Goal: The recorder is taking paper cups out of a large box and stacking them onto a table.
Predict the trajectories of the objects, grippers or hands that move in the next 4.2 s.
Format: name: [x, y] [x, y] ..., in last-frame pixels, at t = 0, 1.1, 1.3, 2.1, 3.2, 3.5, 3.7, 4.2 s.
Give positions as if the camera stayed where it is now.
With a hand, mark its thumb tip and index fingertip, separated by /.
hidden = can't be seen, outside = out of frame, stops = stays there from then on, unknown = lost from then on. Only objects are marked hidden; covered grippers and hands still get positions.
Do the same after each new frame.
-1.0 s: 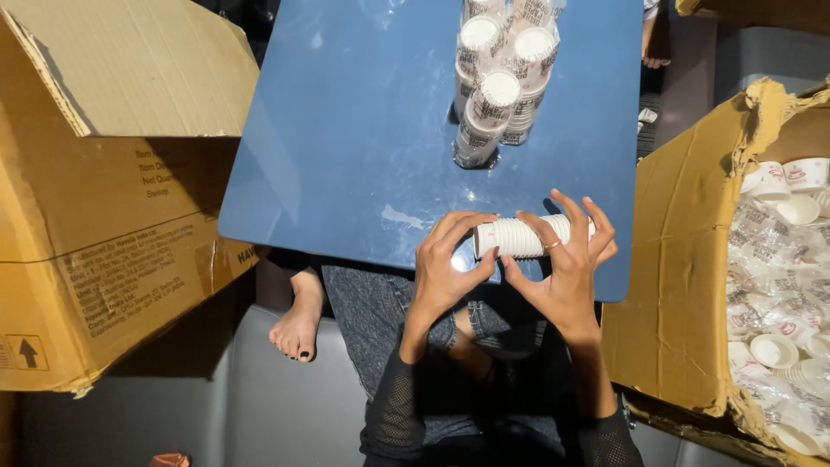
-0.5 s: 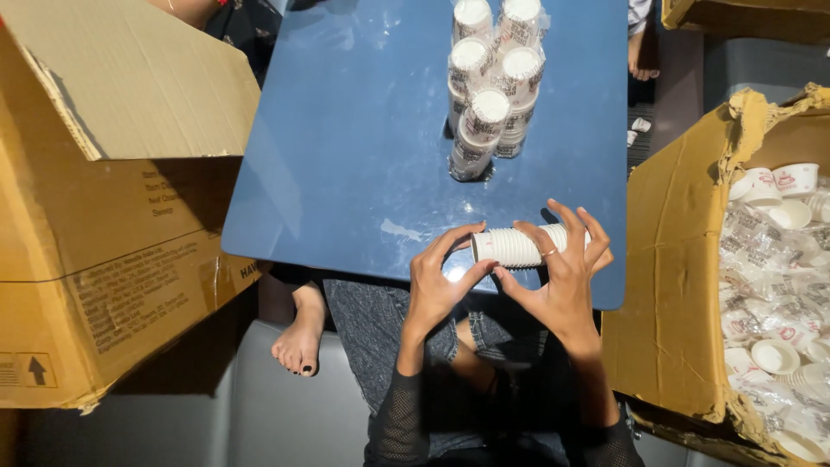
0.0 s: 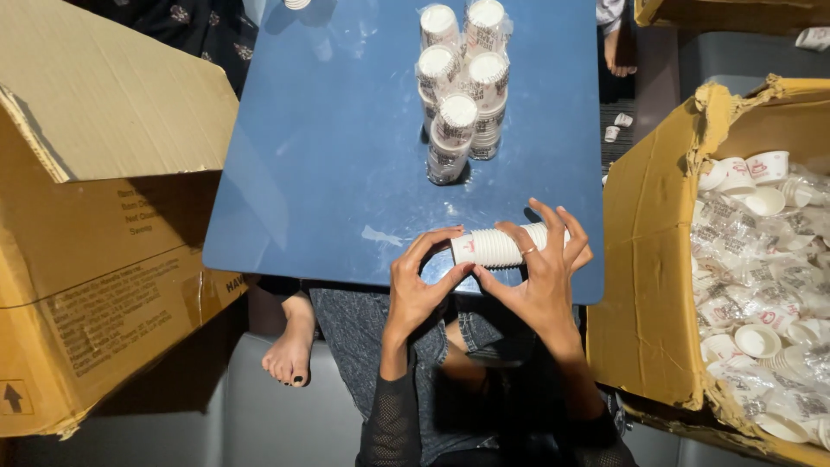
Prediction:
left hand: [471, 266]/[459, 234] [475, 263]/[463, 232] [475, 263]/[463, 229] [482, 263]/[472, 232] [492, 254]/[473, 233] [492, 251]/[475, 230] stops
right hand: [476, 273]/[498, 231] [482, 272]/[497, 231] [482, 270]/[496, 230] [484, 268]/[495, 232] [493, 264]/[496, 230] stops

